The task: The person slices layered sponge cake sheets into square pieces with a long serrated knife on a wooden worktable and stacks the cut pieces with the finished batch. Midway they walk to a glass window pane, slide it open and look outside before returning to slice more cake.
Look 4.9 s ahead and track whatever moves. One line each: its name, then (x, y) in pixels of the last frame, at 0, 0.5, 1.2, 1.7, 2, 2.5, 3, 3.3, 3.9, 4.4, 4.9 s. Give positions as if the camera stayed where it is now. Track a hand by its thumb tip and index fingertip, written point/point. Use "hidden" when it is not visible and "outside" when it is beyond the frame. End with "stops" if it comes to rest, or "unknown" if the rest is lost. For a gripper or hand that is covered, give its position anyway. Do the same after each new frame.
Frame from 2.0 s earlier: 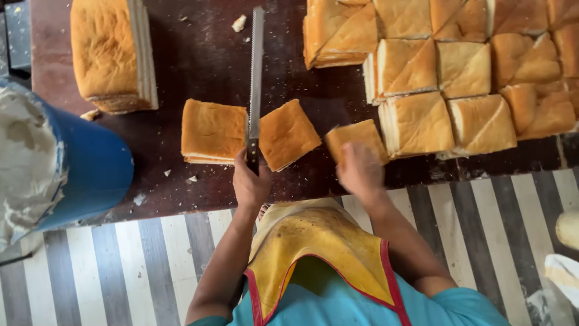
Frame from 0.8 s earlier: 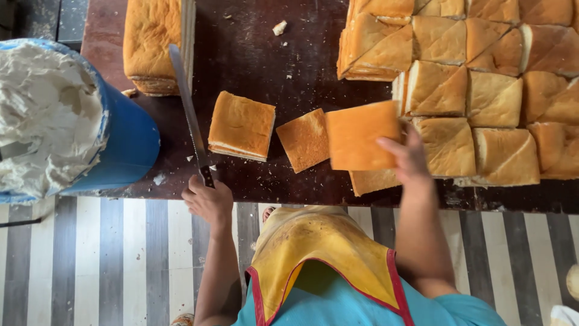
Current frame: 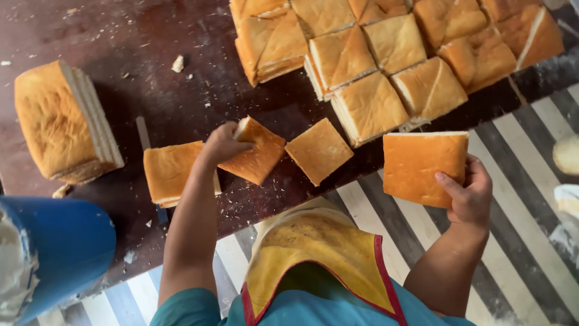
thick square layered cake piece: (424, 168) (430, 168) (399, 155) (324, 154) (324, 135) (335, 134) (330, 148) (330, 154) (315, 157) (287, 153) (285, 156)
thin golden-brown cake square: (253, 151) (321, 148) (322, 150) (320, 163) (319, 176) (319, 176) (319, 176) hidden hidden hidden hidden
left hand: (251, 148)/(241, 134) (316, 138)/(319, 124) (313, 134)/(319, 119) (304, 125)/(309, 120) (312, 133)/(314, 125) (313, 163)/(309, 145) (329, 122)/(312, 98) (336, 133)/(330, 114) (292, 148)/(301, 148) (267, 156)/(259, 147) (271, 159)/(262, 147)
right hand: (441, 173)/(453, 153) (452, 176)/(463, 154) (421, 160)/(427, 134) (340, 137)/(332, 132) (377, 106)/(337, 111) (375, 129)/(354, 114) (344, 172)/(339, 156) (331, 174)/(340, 184) (346, 147)/(325, 146) (311, 126)/(299, 130) (313, 121)/(296, 129)

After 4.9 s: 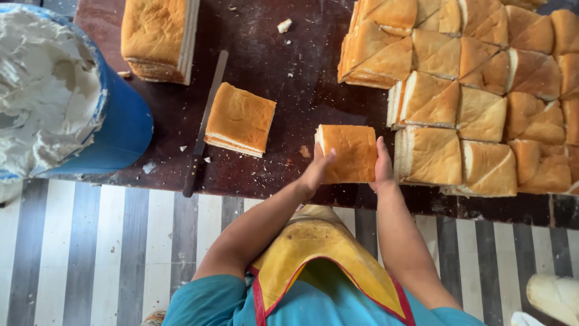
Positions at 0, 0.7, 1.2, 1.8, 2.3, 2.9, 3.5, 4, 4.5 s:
long serrated knife: (204, 125) (207, 117) (185, 130) (316, 149) (291, 127) (303, 130) (293, 166) (290, 173) (284, 186)
thick square layered cake piece: (346, 154) (342, 152) (326, 142) (321, 141) (319, 145) (302, 158) stops
left hand: (334, 149)/(322, 135) (195, 177)/(173, 164) (183, 189)/(181, 207) (273, 212)/(275, 185) (263, 207)/(257, 201) (270, 200)/(266, 182) (252, 229)/(260, 201) (255, 223)/(264, 196) (236, 247)/(253, 216)
right hand: (383, 138)/(359, 136) (364, 167)/(356, 152) (350, 154)/(344, 139) (332, 138)/(345, 118) (340, 140)/(353, 142) (323, 146)/(323, 136) (313, 150)/(326, 132) (313, 153)/(325, 134) (316, 152)/(324, 140)

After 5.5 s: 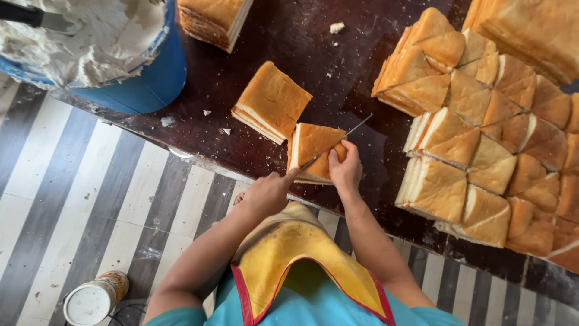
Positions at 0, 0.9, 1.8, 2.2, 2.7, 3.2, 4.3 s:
long serrated knife: (323, 154) (345, 133) (280, 183) (288, 176) (282, 181) (317, 157) (408, 42)
thick square layered cake piece: (318, 152) (318, 151) (316, 152) (314, 152) (311, 156) (318, 161) (408, 114)
left hand: (281, 191)/(296, 168) (272, 194)/(292, 173) (238, 220)/(254, 201) (253, 206)/(270, 185) (258, 220)/(260, 195) (262, 205)/(263, 195) (378, 111)/(379, 109)
right hand: (332, 150)/(343, 142) (302, 155)/(304, 131) (298, 154)/(300, 130) (296, 154)/(299, 130) (291, 158)/(295, 133) (351, 174)/(355, 174) (406, 147)/(394, 143)

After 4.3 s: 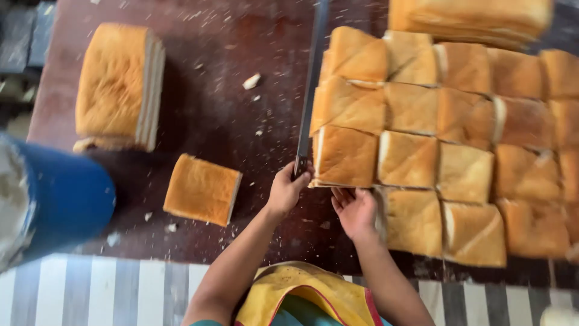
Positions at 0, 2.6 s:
long serrated knife: (312, 91) outside
left hand: (306, 171)/(309, 166) outside
right hand: (357, 188)/(346, 184) outside

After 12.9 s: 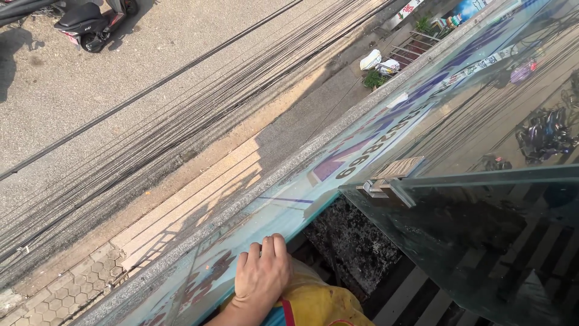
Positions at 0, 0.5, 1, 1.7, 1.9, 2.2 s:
left hand: (281, 251)/(273, 238) (282, 252)/(273, 243) (279, 250)/(271, 253) (295, 253)/(292, 240) outside/(354, 318) outside

